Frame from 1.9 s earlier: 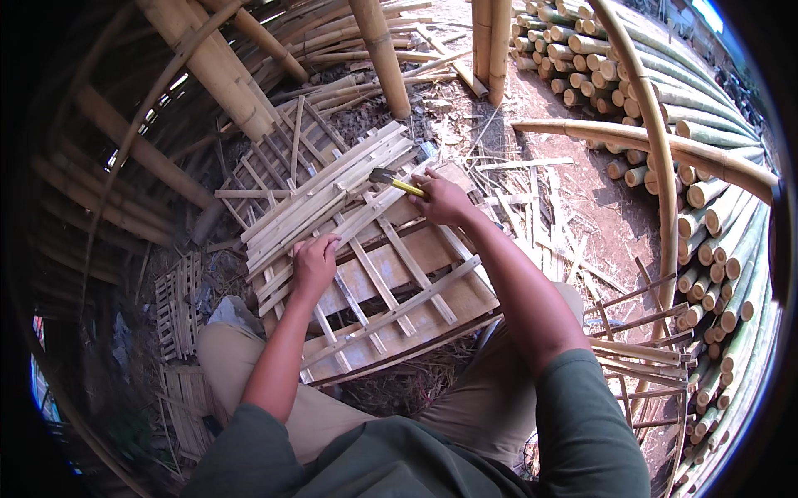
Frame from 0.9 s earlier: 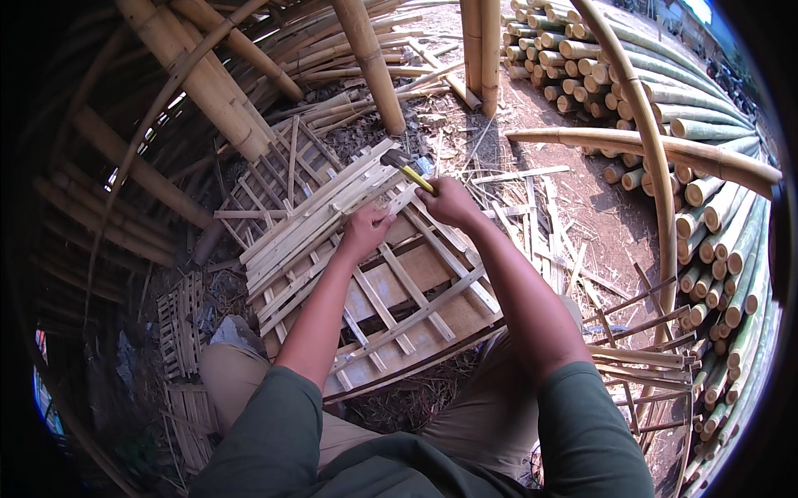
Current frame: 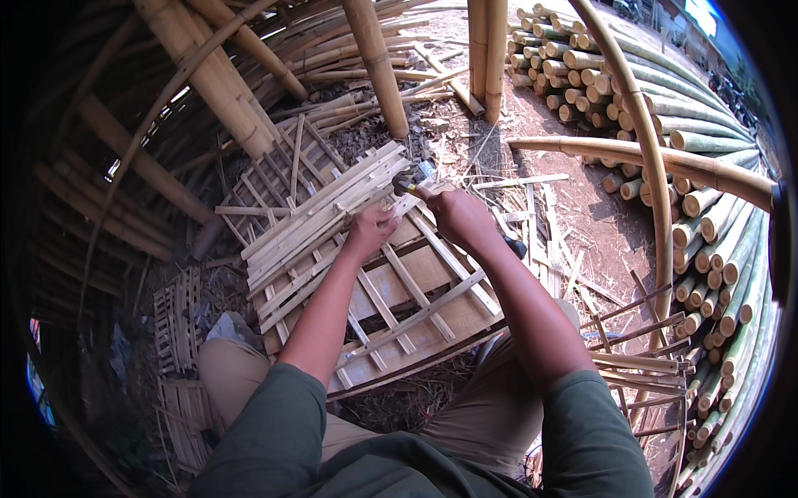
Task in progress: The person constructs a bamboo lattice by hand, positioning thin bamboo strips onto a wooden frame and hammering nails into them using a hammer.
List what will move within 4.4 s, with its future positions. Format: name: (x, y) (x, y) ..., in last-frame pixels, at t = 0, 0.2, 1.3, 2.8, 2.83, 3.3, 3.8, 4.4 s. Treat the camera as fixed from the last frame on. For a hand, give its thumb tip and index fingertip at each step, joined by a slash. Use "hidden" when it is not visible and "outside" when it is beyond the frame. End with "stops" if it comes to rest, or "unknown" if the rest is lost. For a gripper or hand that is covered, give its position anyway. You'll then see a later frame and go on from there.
claw hammer with yellow and black handle: (426, 195) (426, 188) (454, 198) (423, 187) (426, 190) (421, 188) (427, 203) (418, 191)
right hand: (437, 208)/(431, 205) (435, 199)/(439, 207) (434, 221)/(458, 221) (426, 203)/(441, 213) stops

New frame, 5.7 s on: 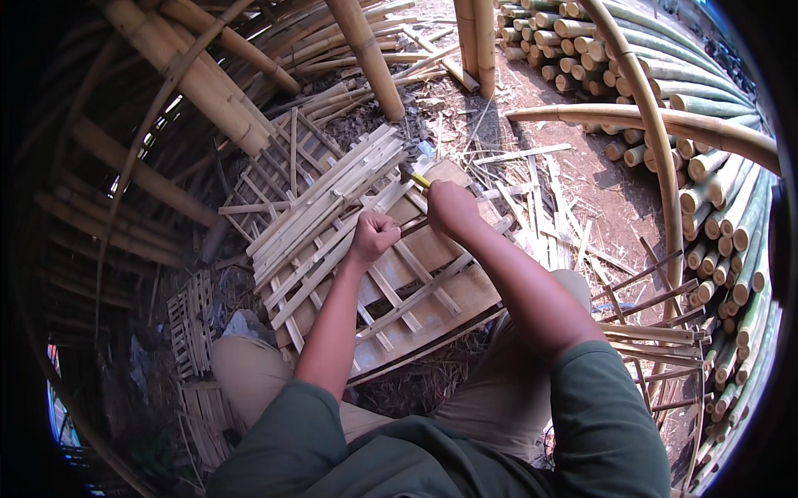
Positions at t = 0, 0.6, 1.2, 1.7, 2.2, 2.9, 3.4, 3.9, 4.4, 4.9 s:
left hand: (400, 231)/(376, 241) (350, 245)/(342, 256) (363, 271)/(350, 270) (363, 248)/(388, 232) (355, 230)/(380, 230) (378, 208)/(377, 201) (378, 182)/(380, 186) (367, 190)/(373, 182) (369, 175)/(367, 175) (372, 180)/(368, 176)

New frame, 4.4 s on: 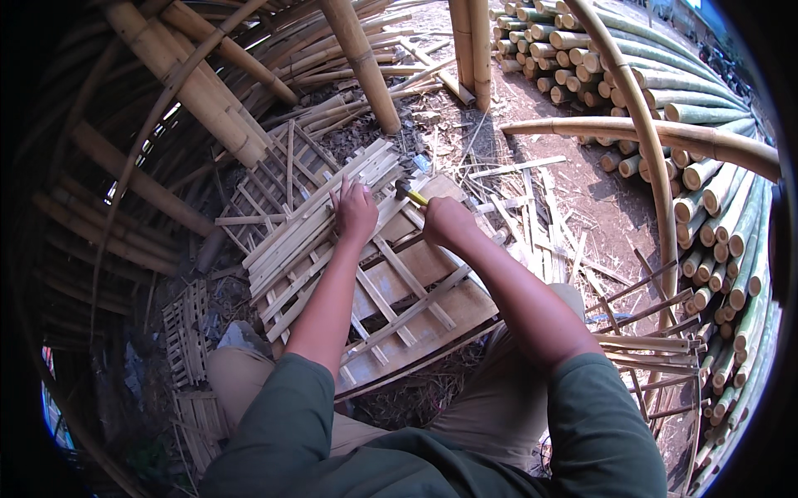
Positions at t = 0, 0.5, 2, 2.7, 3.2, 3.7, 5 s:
claw hammer with yellow and black handle: (421, 199) (419, 194) (418, 199) (420, 205) (419, 197) (458, 211) (496, 185)
bamboo lattice panel: (365, 270) (365, 270) (365, 270) (365, 270) (365, 270) (365, 270) (384, 245)
thin bamboo strip: (345, 249) (345, 249) (345, 249) (345, 249) (345, 249) (345, 249) (369, 215)
left hand: (364, 189)/(362, 188) (367, 194)/(364, 190) (369, 192)/(367, 192) (370, 190)/(368, 192) (368, 189)/(366, 192) (368, 190)/(365, 193) (380, 159)/(378, 163)
right hand: (422, 213)/(432, 219) (423, 205)/(437, 213) (420, 207)/(436, 214) (423, 217)/(438, 224) (422, 203)/(437, 212) (438, 224)/(460, 221) (477, 203)/(491, 190)

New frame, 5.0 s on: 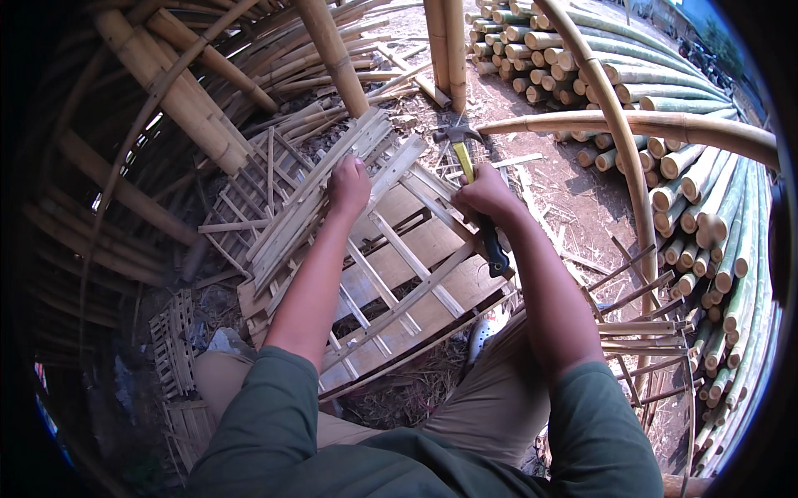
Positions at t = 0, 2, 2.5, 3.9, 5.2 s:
claw hammer with yellow and black handle: (471, 181) (478, 198) (467, 219) (480, 216) (472, 216)
bamboo lattice panel: (364, 243) (393, 254) (390, 263) stops
thin bamboo strip: (349, 214) (379, 235) (376, 249) stops
left hand: (359, 161)/(357, 165) (407, 177)/(404, 177) (410, 183)/(407, 183) (416, 185)/(414, 185) (419, 185)/(417, 183)
right hand: (454, 198)/(466, 186) (475, 233)/(488, 224) (471, 241)/(485, 230) (475, 218)/(489, 225) (472, 222)/(484, 231)

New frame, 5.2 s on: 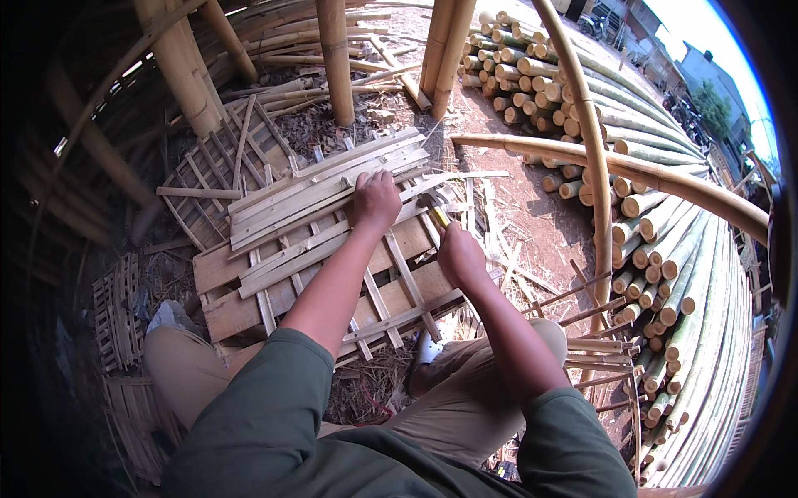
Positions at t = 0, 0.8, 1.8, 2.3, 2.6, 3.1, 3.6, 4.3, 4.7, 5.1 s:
claw hammer with yellow and black handle: (443, 220) (445, 183) (451, 202) (449, 225) (470, 205) (447, 210) (451, 204) (436, 194) (449, 177) (463, 217)
left hand: (393, 182)/(390, 180) (390, 181)/(387, 182) (378, 179)/(376, 181) stops
right hand: (442, 226)/(451, 236) (448, 198)/(457, 205) (450, 212)/(458, 221) (451, 228)/(459, 232) (464, 216)/(470, 225) (450, 218)/(459, 225) (450, 218)/(460, 227) (438, 205)/(447, 215) (445, 199)/(453, 205) (455, 210)/(460, 227)

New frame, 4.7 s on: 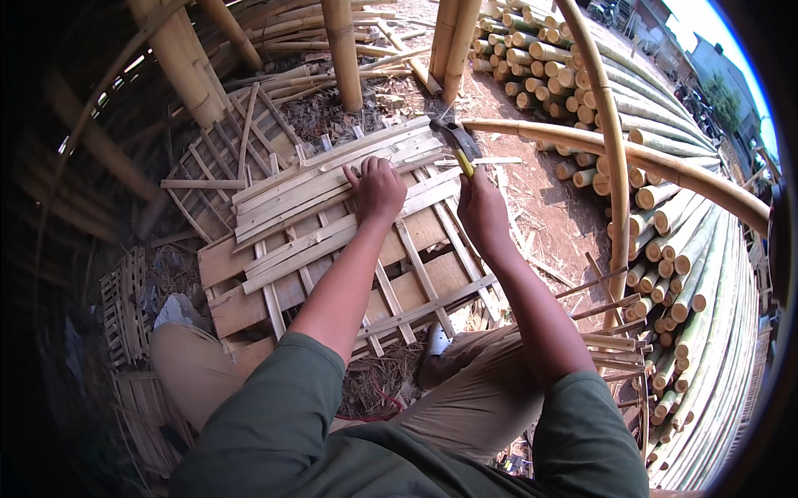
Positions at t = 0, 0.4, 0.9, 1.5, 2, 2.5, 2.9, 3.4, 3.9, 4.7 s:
claw hammer with yellow and black handle: (466, 164) (480, 206) (477, 203) (482, 187) (483, 182) (484, 181) (465, 185) (400, 215) (442, 171) (433, 175)
bamboo lattice panel: (364, 245) (364, 245) (369, 235) (374, 226) (358, 228) (359, 226) (337, 226) (299, 258) (312, 257) (311, 258)
thin bamboo strip: (352, 233) (352, 233) (363, 224) (376, 212) (351, 212) (351, 211) (328, 206) (291, 244) (300, 248) (298, 248)
left hand: (391, 167)/(387, 170) (392, 168)/(390, 169) (383, 162)/(382, 167) (282, 179)/(285, 190) (259, 229)/(265, 231) (286, 224)/(292, 228) (252, 207)/(258, 210) (218, 248)/(223, 249) (232, 265)/(237, 267) (227, 263)/(232, 266)
right hand: (462, 188)/(470, 194) (472, 199)/(477, 216) (462, 190)/(469, 213) (452, 188)/(474, 193) (461, 192)/(475, 185) (467, 194)/(479, 184) (444, 201)/(455, 193) (392, 224)/(403, 222) (420, 171)/(432, 177) (420, 191)/(429, 183)

